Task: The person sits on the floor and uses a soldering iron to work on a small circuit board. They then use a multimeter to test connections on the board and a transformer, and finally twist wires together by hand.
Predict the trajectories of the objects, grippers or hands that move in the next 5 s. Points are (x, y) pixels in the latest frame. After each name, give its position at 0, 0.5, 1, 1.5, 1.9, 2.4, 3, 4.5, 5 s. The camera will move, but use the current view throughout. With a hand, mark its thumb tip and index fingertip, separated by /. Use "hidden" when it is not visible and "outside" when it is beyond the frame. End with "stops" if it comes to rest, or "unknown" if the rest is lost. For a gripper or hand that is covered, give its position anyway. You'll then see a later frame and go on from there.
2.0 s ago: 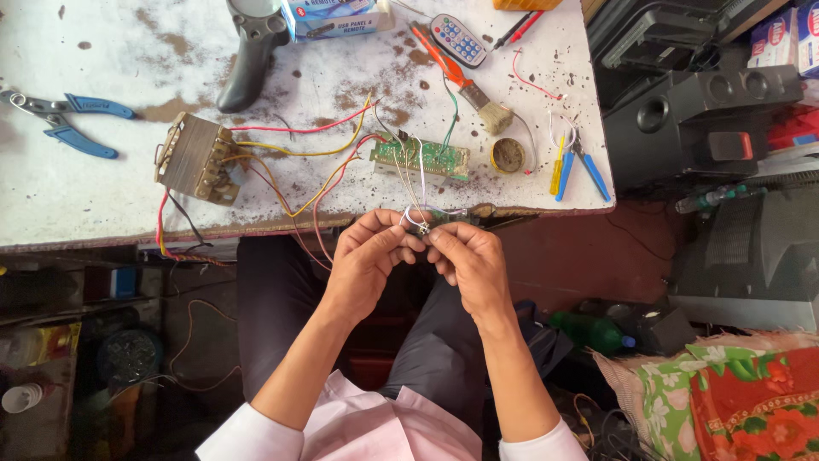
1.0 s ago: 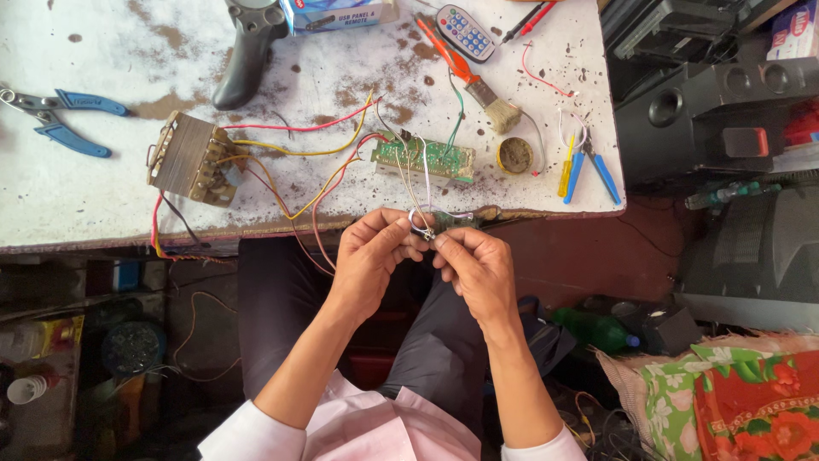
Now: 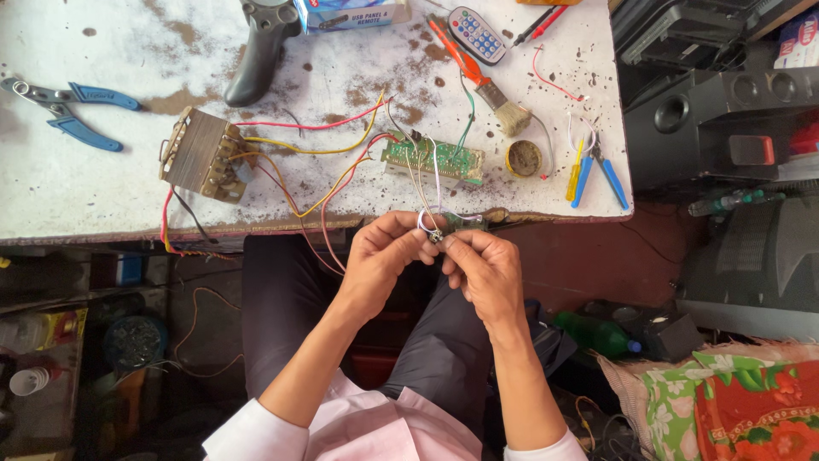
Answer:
small circuit board with black panel: (457, 223) (456, 225) (456, 227) (456, 225) (457, 224) (455, 224) (456, 225) (472, 215) (468, 216)
small potentiometer with white wires: (435, 236) (432, 236) (431, 232) (433, 231) (435, 230) (431, 233) (433, 234) (422, 220) (422, 224)
left hand: (422, 234)/(435, 224) (425, 239)/(431, 227) (423, 237)/(429, 226) (427, 232)/(430, 225) (430, 228)/(434, 222) (425, 232)/(429, 222) (431, 234)/(436, 223) (425, 233)/(424, 198) (418, 237)/(409, 193)
right hand: (450, 241)/(441, 246) (446, 242)/(445, 242) (446, 246)/(441, 241) (444, 244)/(448, 242) (446, 241)/(450, 241) (447, 241)/(440, 248) (453, 240)/(443, 251) (506, 197)/(514, 189) (520, 223)/(530, 204)

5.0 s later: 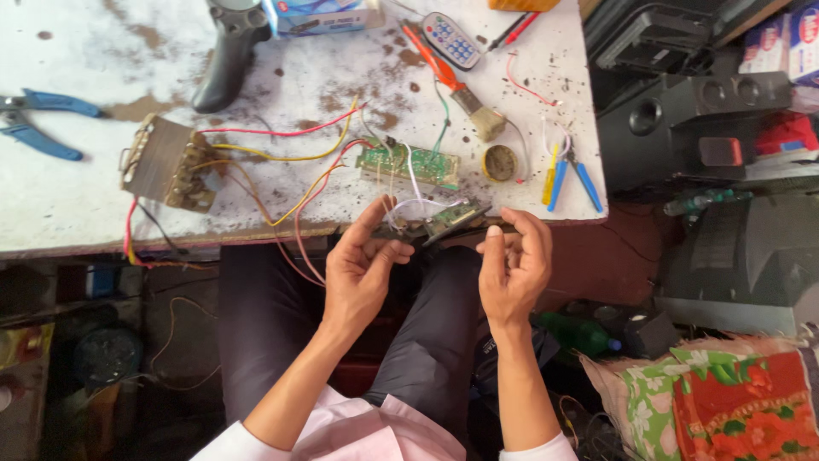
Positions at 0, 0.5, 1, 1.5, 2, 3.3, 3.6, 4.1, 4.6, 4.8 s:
yellow soldering iron: hidden hidden hidden hidden outside (567, 349) (511, 326) (502, 328) (500, 312) (498, 311)
left hand: (393, 245)/(383, 200) (385, 247)/(374, 207) (386, 235)/(378, 199) (369, 273)/(362, 241) outside (373, 251)/(371, 226) (379, 236)/(388, 224) (392, 235)/(402, 225) (405, 236)/(402, 233) (402, 235)/(398, 234)
right hand: (494, 229)/(503, 210) (398, 252)/(406, 226) (398, 242)/(403, 221) (466, 237)/(469, 229) (488, 261)/(488, 255) (627, 369)/(592, 353) (538, 331)/(523, 311) (513, 339)/(514, 322) (525, 317)/(513, 307) (524, 314)/(509, 306)

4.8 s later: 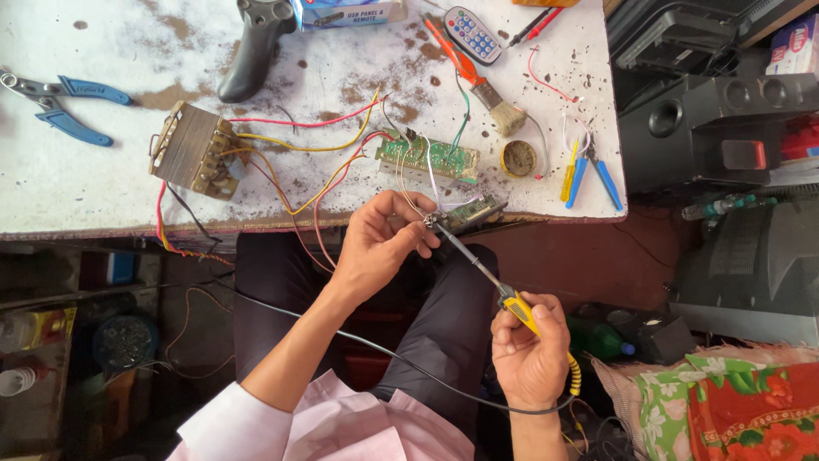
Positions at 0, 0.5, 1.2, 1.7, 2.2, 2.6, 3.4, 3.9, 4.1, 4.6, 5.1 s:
yellow soldering iron: (516, 305) (516, 301) (519, 301) (532, 298) (518, 245) (476, 190) (482, 183) (486, 178) (491, 176) (484, 180) (481, 189)
small circuit board with black panel: (466, 214) (466, 213) (466, 214) (468, 213) (469, 212) (447, 203) (444, 211) (441, 213) stops
small potentiometer with white wires: (429, 220) (432, 220) (432, 221) (436, 220) (441, 219) (436, 218) (439, 207) (440, 207) (445, 205) (438, 210) (435, 210)
left hand: (422, 225)/(418, 224) (423, 220)/(420, 222) (422, 219)/(422, 221) (423, 215)/(424, 218) (431, 219)/(434, 216) (429, 226)/(433, 215) (421, 221)/(429, 206) (424, 206)/(420, 198) (414, 208)/(409, 185) (418, 215)/(429, 201) (426, 210)/(423, 203)
right hand: (542, 308)/(527, 300) (543, 304)/(527, 297) (545, 302)/(529, 295) (561, 300)/(537, 293) (505, 265)/(499, 256) (444, 210)/(456, 198) (445, 197)/(462, 188) (447, 192)/(465, 183) (450, 189)/(469, 182) (446, 193)/(465, 184) (452, 201)/(464, 190)

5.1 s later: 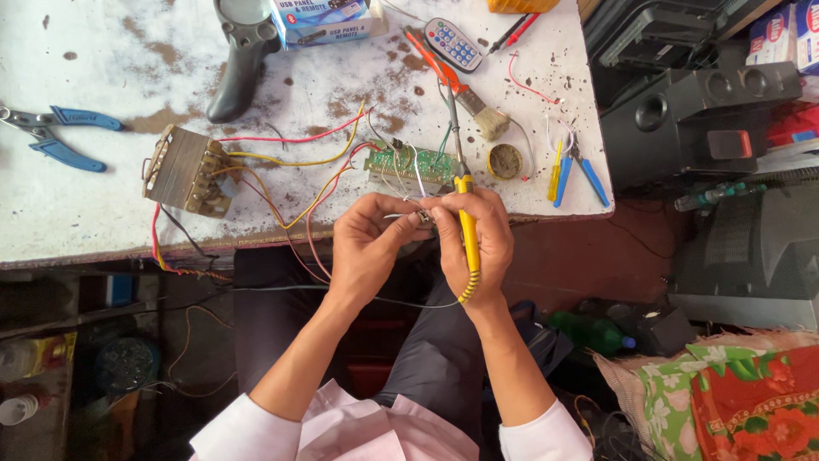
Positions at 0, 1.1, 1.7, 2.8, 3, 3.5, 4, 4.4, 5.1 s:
yellow soldering iron: (465, 195) (471, 197) (467, 203) (459, 204) (459, 204) (460, 211) (500, 242) (623, 347) (551, 234)
small circuit board with black panel: (430, 223) (430, 218) (430, 222) (423, 223) (423, 223) (418, 229) (452, 223) stops
small potentiometer with white wires: (425, 216) (428, 209) (430, 210) (423, 211) (423, 211) (420, 220) (419, 232) (400, 230) hidden
left hand: (414, 217)/(411, 210) (409, 219)/(413, 207) (413, 216)/(408, 204) (407, 214)/(402, 205) (407, 214)/(402, 205) (398, 220)/(400, 205) (403, 232)/(404, 220) (403, 239)/(397, 221) (385, 218)/(379, 204)
right hand: (437, 207)/(448, 196) (430, 215)/(452, 200) (434, 221)/(446, 206) (427, 223)/(438, 207) (427, 223)/(438, 207) (424, 230)/(442, 218) (459, 270)/(481, 252) (671, 346)/(643, 323) (567, 247)/(561, 222)

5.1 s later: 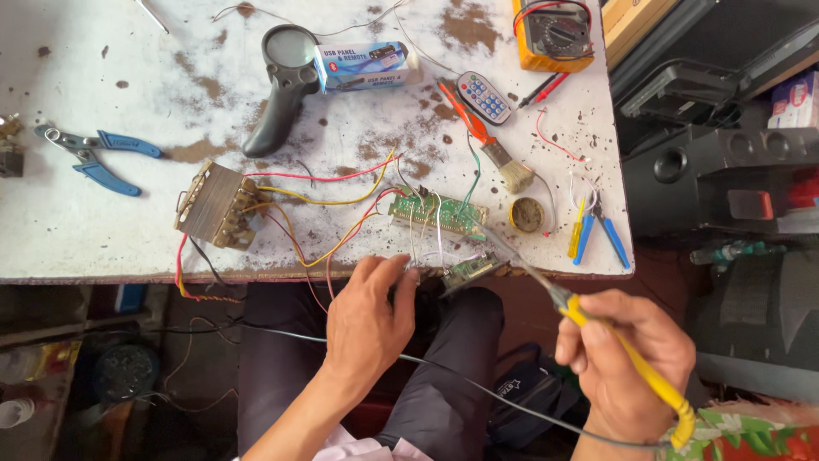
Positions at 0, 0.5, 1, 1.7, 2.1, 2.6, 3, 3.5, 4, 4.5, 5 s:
yellow soldering iron: (578, 312) (503, 233) (491, 229) (489, 236) (499, 232) (605, 271) (603, 273) (587, 268) (562, 266) (548, 261) (545, 258)
left hand: (410, 275)/(405, 260) (405, 224)/(402, 232) (399, 221)/(398, 231) (401, 221)/(396, 235) (402, 220)/(397, 235) (435, 239)/(432, 227) (454, 234)/(453, 219) (454, 219)/(450, 211) (454, 217)/(449, 217) (454, 217)/(447, 223) (454, 216)/(445, 228)
right hand: (594, 327)/(589, 301) (498, 228)/(489, 217) (483, 221)/(474, 212) (476, 229)/(468, 219) (486, 220)/(478, 215) (623, 265)/(615, 258) (620, 270)/(614, 263) (598, 265)/(593, 256) (568, 262)/(563, 254) (542, 256)/(538, 245) (537, 253)/(534, 242)

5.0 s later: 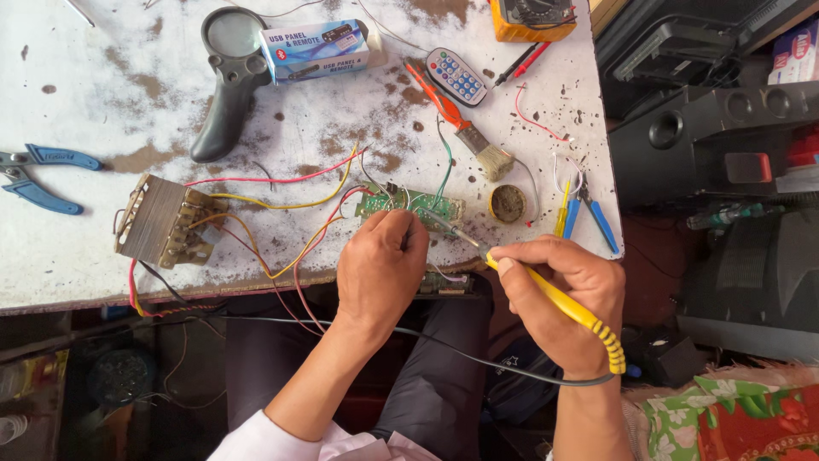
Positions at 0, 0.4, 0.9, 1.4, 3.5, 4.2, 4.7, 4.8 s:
yellow soldering iron: (514, 269) (514, 266) (550, 276) (596, 342) hidden outside stops
red and yellow transformer wires: (294, 193) (294, 193) (294, 193) (294, 193) (294, 193) (241, 186) (230, 186) (230, 185)
left hand: (417, 222)/(408, 235) (416, 224)/(407, 235) (418, 228)/(409, 239) (417, 239)/(407, 245) unknown
right hand: (506, 263)/(502, 252) (504, 258)/(498, 248) (555, 270)/(551, 255) (610, 336)/(612, 314) (421, 165)/(435, 155) (342, 166)/(356, 159) (355, 172)/(363, 169) (358, 171)/(364, 165)

